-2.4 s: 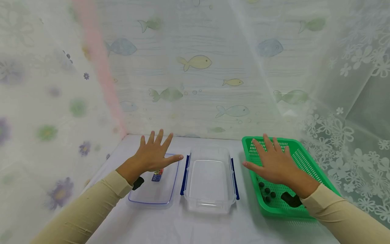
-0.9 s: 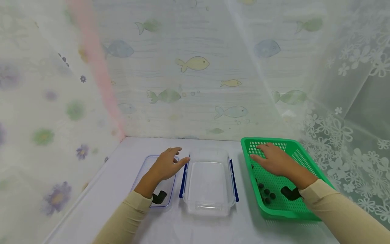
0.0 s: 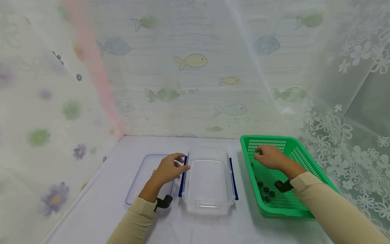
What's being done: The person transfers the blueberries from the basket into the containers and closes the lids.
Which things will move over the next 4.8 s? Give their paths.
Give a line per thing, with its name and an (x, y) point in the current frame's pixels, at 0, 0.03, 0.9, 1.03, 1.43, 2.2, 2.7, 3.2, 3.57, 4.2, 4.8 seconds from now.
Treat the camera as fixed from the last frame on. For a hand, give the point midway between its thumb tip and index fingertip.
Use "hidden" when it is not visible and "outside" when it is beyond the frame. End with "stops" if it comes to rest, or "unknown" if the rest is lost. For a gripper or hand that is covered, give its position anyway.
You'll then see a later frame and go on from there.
blueberry: (252, 164) (252, 164) (252, 164) (252, 164) (252, 164) (252, 164) (253, 158) (260, 156) (259, 153) (250, 153) (240, 156)
right hand: (252, 153) (252, 153) (254, 161) (255, 162) (251, 164) (250, 160) (253, 156) (256, 153) (254, 151) (245, 152) (234, 155)

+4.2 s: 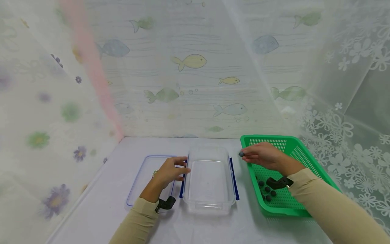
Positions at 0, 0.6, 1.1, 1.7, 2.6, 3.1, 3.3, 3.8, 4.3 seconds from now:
blueberry: (241, 154) (231, 157) (225, 160) (222, 161) (193, 206) stops
right hand: (240, 152) (229, 155) (223, 158) (222, 159) (221, 159) (224, 158) (228, 158) (239, 158) (250, 158)

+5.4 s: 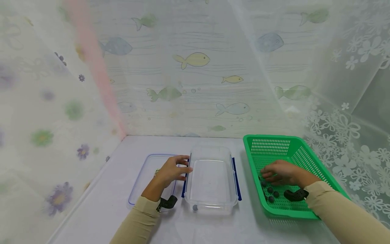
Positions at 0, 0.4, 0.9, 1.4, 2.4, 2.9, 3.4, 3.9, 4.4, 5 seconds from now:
blueberry: (260, 178) (260, 178) hidden hidden (261, 168) (256, 162) (245, 163) (234, 161) (230, 163) (225, 163)
right hand: (260, 173) (258, 173) (255, 174) (257, 173) (257, 167) (253, 160) (243, 161) (233, 160) (228, 162) (223, 164)

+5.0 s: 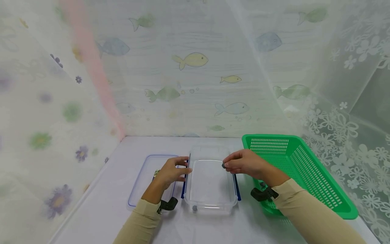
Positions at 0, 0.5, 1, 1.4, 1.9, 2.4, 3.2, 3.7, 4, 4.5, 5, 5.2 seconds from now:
blueberry: (224, 165) (221, 189) stops
right hand: (222, 164) (222, 164) (225, 165) (234, 165) (248, 163) (258, 164) (261, 175) (260, 178) (260, 180) stops

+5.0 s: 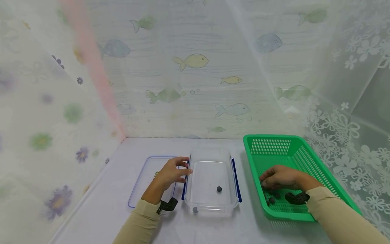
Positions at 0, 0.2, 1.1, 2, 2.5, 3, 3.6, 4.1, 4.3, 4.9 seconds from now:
blueberry: (264, 186) (263, 185) (262, 178) (263, 167) (258, 164) (249, 163) (239, 164) (234, 164) (232, 164) (213, 187)
right hand: (260, 183) (260, 182) (260, 174) (261, 166) (256, 164) (246, 161) (236, 160) (231, 160) stops

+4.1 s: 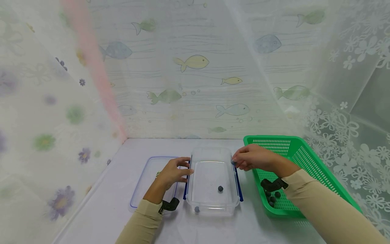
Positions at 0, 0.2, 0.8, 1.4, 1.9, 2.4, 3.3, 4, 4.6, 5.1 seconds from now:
blueberry: (234, 163) (233, 163) (213, 185) stops
right hand: (231, 160) (230, 160) (231, 161) (234, 161) (243, 162) (257, 167) (262, 179) (262, 184) (266, 189) (264, 189)

